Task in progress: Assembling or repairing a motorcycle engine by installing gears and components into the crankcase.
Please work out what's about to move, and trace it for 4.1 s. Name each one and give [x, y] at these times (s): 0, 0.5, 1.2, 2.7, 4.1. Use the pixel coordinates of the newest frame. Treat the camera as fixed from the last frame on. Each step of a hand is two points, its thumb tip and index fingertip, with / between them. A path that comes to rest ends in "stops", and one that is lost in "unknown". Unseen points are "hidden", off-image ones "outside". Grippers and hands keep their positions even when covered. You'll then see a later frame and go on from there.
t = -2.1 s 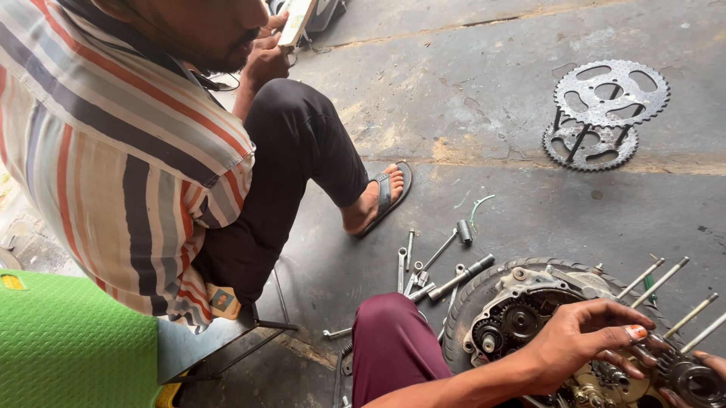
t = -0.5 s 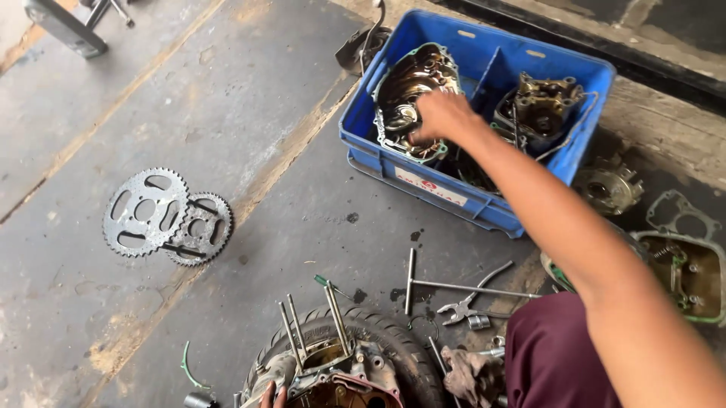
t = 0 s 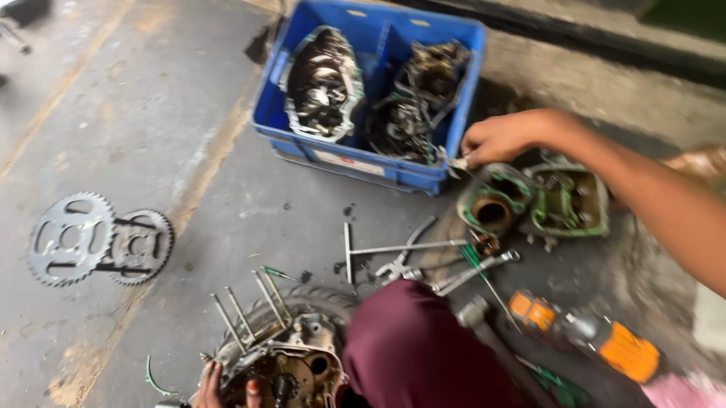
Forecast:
open engine crankcase: [278, 368] [273, 393] [296, 394] [287, 393] [304, 380]
left hand: [251, 376]/[216, 366] [241, 381]/[210, 369] [206, 392]/[188, 379] [274, 279]/[240, 273] [273, 302]/[251, 293]
right hand: [468, 163]/[475, 160] [544, 208]/[534, 205] [331, 221]/[316, 213] [276, 224]/[254, 225] [270, 216]/[263, 214]

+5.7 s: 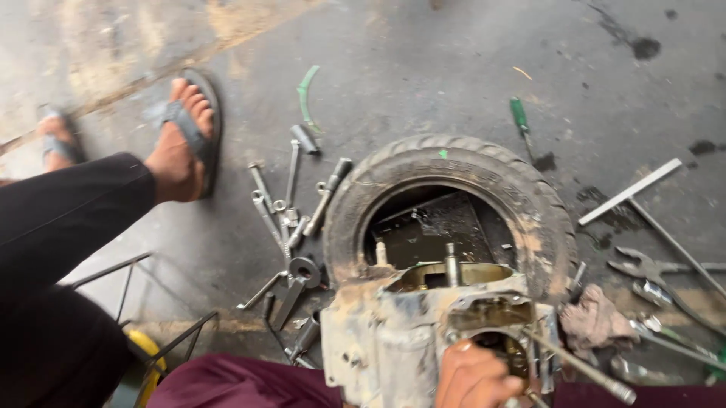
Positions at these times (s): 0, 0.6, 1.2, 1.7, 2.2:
open engine crankcase: [437, 338] [449, 356] [434, 290] [422, 371] [415, 353]
left hand: [227, 162]/[227, 122] [541, 287]/[517, 237] [492, 161]/[480, 160] [541, 318]/[516, 277] [530, 298]/[522, 276]

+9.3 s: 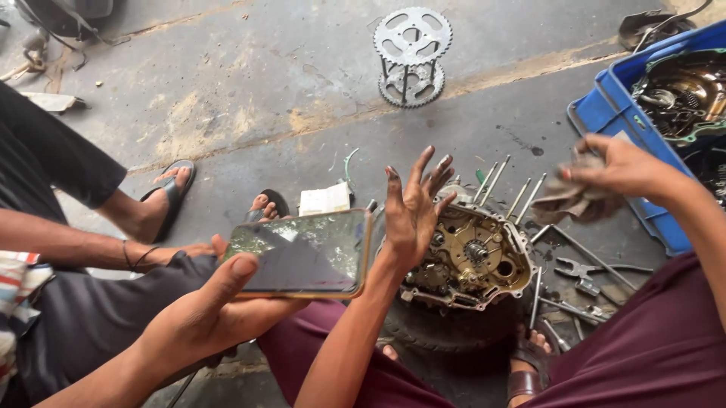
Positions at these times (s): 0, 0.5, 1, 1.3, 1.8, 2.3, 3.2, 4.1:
dirty grey-brown rag: [576, 193] [395, 156] [372, 157] [439, 144] [443, 135] [388, 158] [386, 161] [337, 191]
left hand: [385, 173]/[430, 148] [387, 168]/[379, 143] [356, 147]/[354, 143] [437, 169]/[425, 143] [456, 175]/[432, 139] [358, 142]/[383, 157] [384, 149]/[394, 160] [406, 148]/[416, 165]
right hand: [567, 181]/[577, 168] [458, 177]/[441, 143] [464, 209]/[456, 179] [447, 174]/[453, 155] [453, 176]/[456, 147] [452, 221]/[450, 203] [468, 275]/[478, 272] [485, 280]/[496, 267]

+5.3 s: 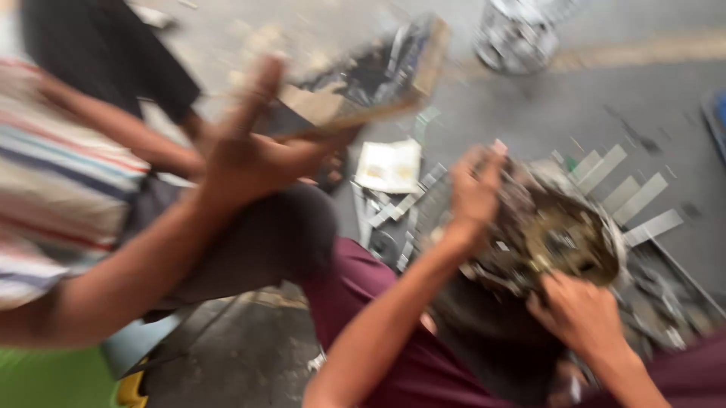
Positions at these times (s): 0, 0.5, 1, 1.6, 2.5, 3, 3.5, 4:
dirty grey-brown rag: [510, 198] [499, 191] [496, 192] [494, 196] [478, 218] [512, 216] [582, 186] [569, 202]
small rectangular oil filter screen: hidden [538, 290] [553, 287] [554, 284] outside hidden hidden hidden
left hand: [500, 147]/[508, 162] [487, 151]/[498, 170] [482, 152]/[492, 167] [482, 157]/[490, 173] [469, 173]/[481, 184] [491, 173]/[508, 175] [558, 172]/[556, 153] [571, 228]/[555, 167]
right hand: [532, 301]/[551, 293] [541, 302]/[555, 296] [575, 294]/[574, 294] [569, 293]/[571, 290] outside outside [579, 201]/[579, 178] [566, 221]/[555, 184]

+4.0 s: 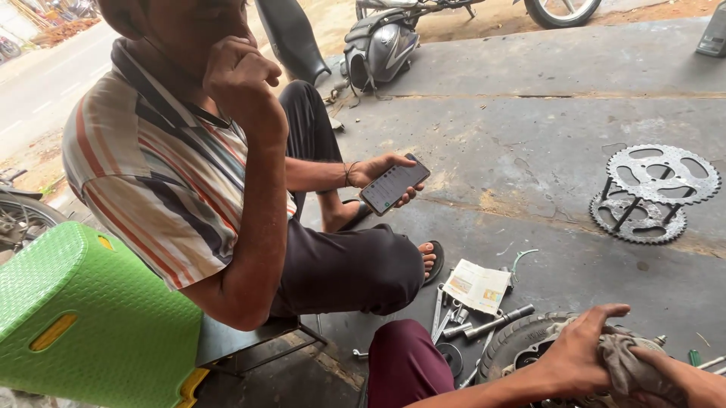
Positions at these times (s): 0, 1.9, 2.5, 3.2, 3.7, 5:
dirty grey-brown rag: [635, 363] [646, 363] [660, 351] [543, 299] [488, 254] [677, 308]
left hand: [627, 383]/[616, 316] [638, 375]/[643, 326] [533, 270]/[581, 274] [526, 260]/[535, 267] [465, 229]/[470, 228] [496, 315]/[521, 300]
right hand: [634, 389]/[626, 344] [661, 395]/[651, 351] [678, 362]/[664, 344] [593, 374]/[589, 333] [577, 375]/[571, 351] [660, 307]/[692, 300]

